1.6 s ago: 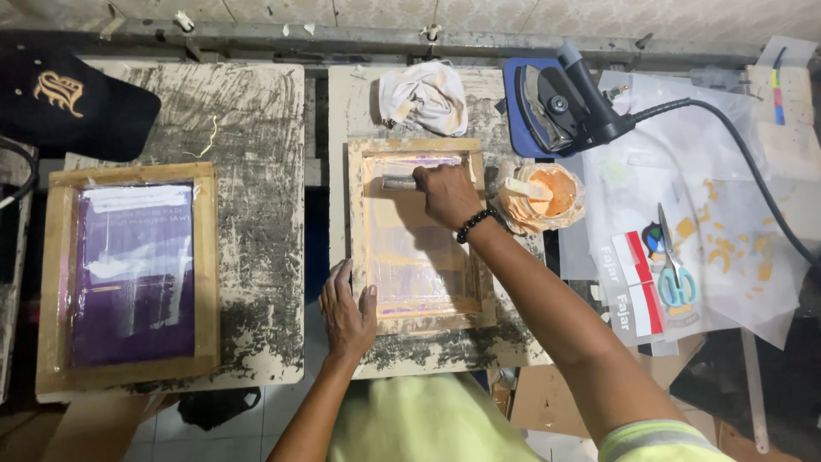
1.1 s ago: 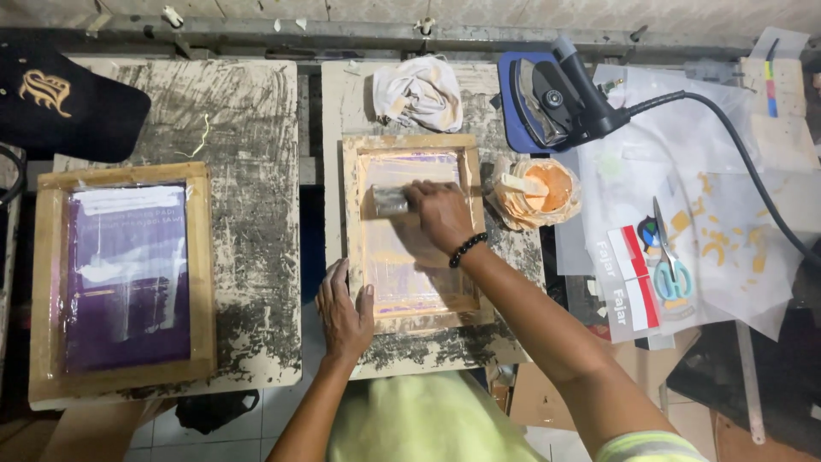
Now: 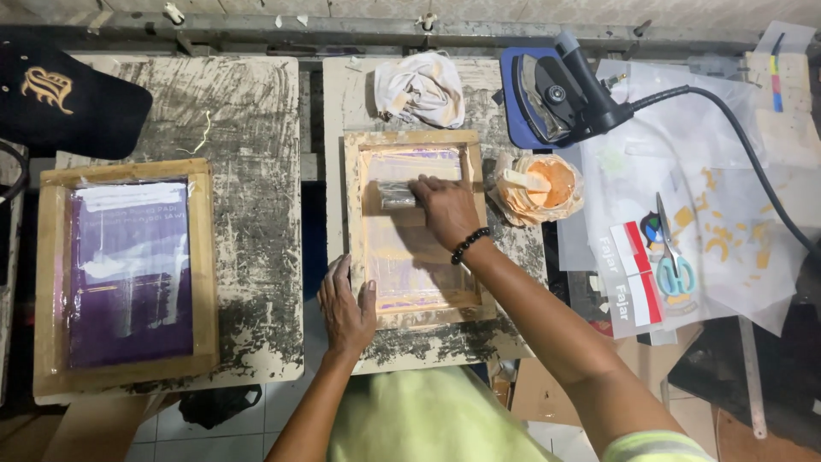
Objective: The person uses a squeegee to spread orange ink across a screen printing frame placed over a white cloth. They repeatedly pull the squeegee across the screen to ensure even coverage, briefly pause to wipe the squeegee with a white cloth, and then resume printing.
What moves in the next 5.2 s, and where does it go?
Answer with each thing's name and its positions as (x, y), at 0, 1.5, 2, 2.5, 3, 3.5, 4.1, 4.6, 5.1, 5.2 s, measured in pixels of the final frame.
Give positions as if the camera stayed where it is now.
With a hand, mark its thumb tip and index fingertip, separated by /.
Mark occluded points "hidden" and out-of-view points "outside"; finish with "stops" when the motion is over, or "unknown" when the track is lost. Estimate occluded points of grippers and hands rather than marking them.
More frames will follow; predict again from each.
small metal-handled squeegee: (408, 194) (417, 192) (412, 226) (409, 232) (411, 182) (426, 224) (410, 251) (409, 205) (408, 165) (409, 162)
right hand: (422, 198)/(413, 194) (435, 196)/(427, 197) (434, 227)/(427, 227) (421, 236)/(412, 229) (430, 190)/(420, 182) (432, 243)/(433, 218) (417, 264)/(410, 243) (416, 218)/(408, 189) (418, 177)/(411, 153) (417, 174)/(415, 153)

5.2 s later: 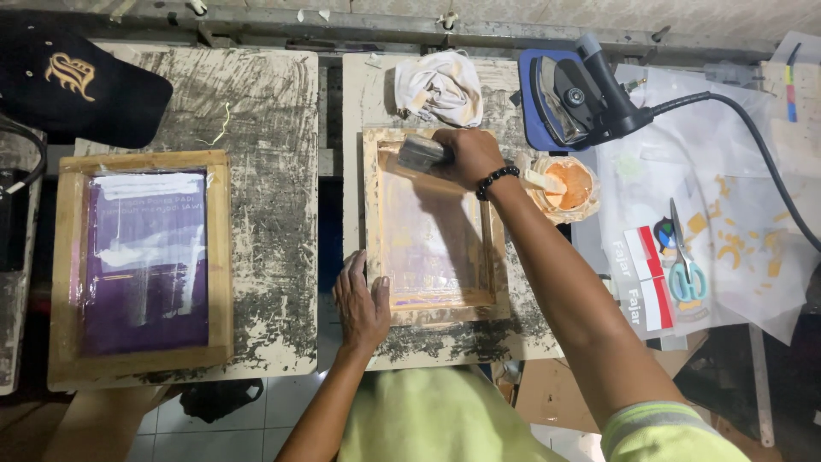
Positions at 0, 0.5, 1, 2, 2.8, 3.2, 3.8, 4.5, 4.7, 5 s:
small metal-handled squeegee: (427, 159) (421, 200) (428, 167) (429, 164) (424, 201) (427, 156) (432, 209) (424, 155) (417, 182) (423, 235)
right hand: (434, 172)/(433, 150) (429, 203)/(423, 195) (441, 175)/(438, 171) (443, 175)/(437, 170) (436, 207)/(426, 200) (443, 166)/(438, 164) (449, 216)/(440, 212) (442, 165)/(435, 160) (432, 190)/(430, 191) (434, 236)/(436, 240)

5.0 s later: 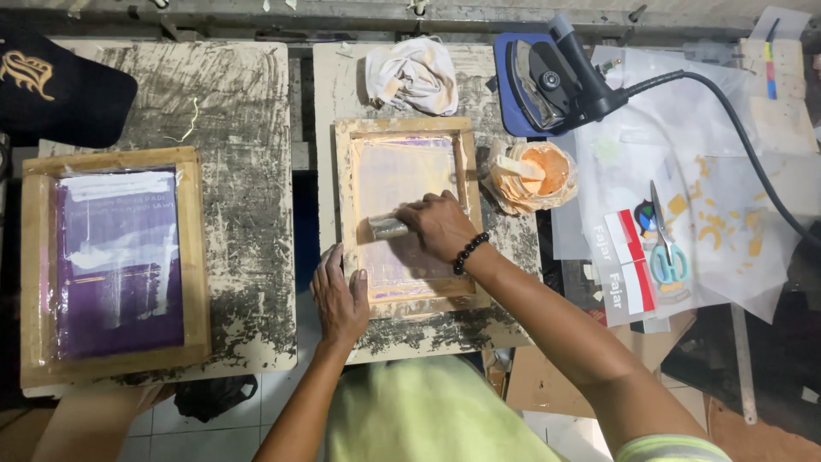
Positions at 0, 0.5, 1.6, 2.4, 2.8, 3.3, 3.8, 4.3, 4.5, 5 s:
small metal-handled squeegee: (398, 226) (396, 224) (397, 187) (402, 203) (397, 184) (396, 161) (394, 221) (394, 218) (400, 195) (396, 206)
right hand: (409, 226)/(411, 231) (412, 230)/(400, 225) (411, 194)/(399, 182) (420, 203)/(412, 205) (415, 189)/(402, 184) (413, 168)/(407, 165) (410, 222)/(407, 224) (412, 228)/(397, 217) (420, 207)/(413, 201) (417, 214)/(411, 212)

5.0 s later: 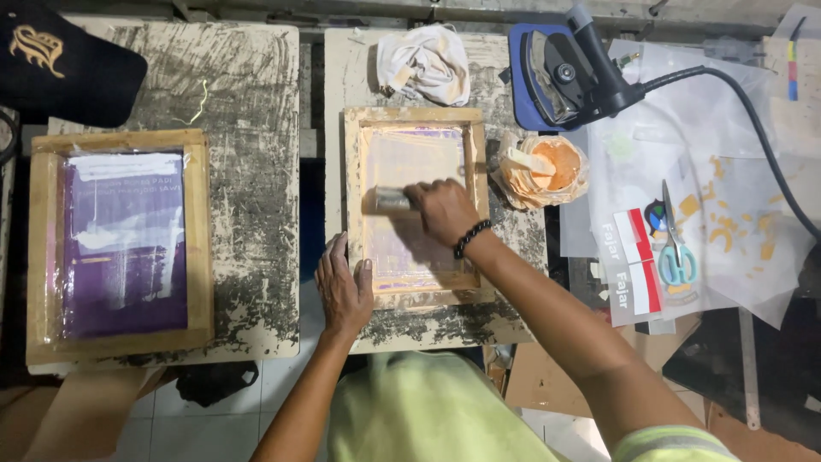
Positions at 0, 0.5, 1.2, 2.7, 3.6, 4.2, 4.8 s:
small metal-handled squeegee: (403, 198) (402, 189) (403, 159) (398, 212) (409, 144) (413, 212) (404, 212)
right hand: (424, 206)/(418, 204) (418, 198)/(405, 190) (422, 168)/(418, 165) (417, 215)/(413, 218) (427, 156)/(422, 150) (424, 228)/(428, 217) (414, 219)/(409, 213)

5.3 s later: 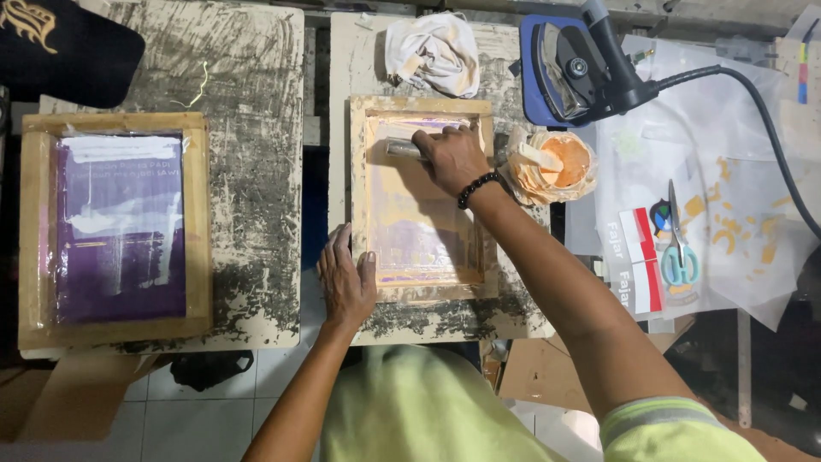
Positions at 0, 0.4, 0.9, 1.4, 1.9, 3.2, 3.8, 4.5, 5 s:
small metal-handled squeegee: (413, 149) (415, 196) (400, 152) (419, 181) (417, 146) (410, 178) (421, 153) (413, 190) (413, 130)
right hand: (428, 159)/(426, 152) (427, 212)/(428, 202) (416, 168)/(418, 157) (433, 192)/(432, 183) (429, 160)/(431, 153) (423, 185)/(411, 175) (438, 163)/(438, 159) (422, 196)/(415, 192) (425, 144)/(425, 134)

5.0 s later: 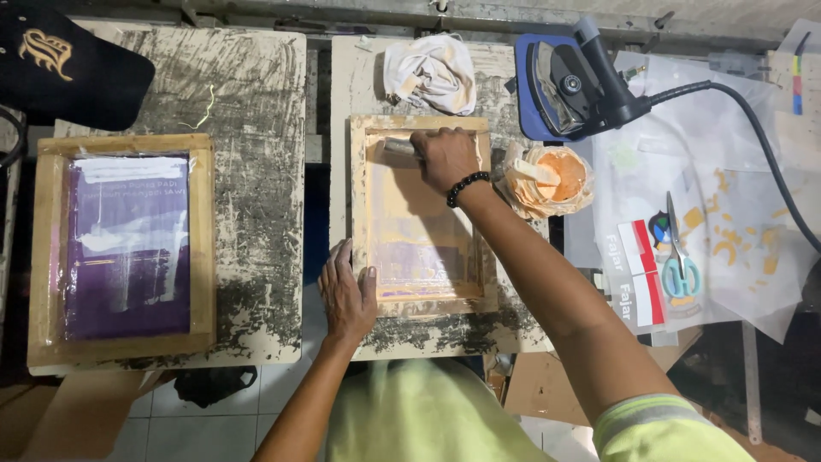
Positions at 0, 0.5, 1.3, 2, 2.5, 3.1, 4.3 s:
small metal-handled squeegee: (410, 148) (416, 229) (419, 145) (411, 180) (418, 146) (412, 251) (417, 235)
right hand: (422, 162)/(422, 152) (428, 233)/(423, 229) (433, 159)/(432, 152) (421, 188)/(412, 176) (430, 157)/(428, 150) (424, 248)/(422, 253) (430, 242)/(432, 241)

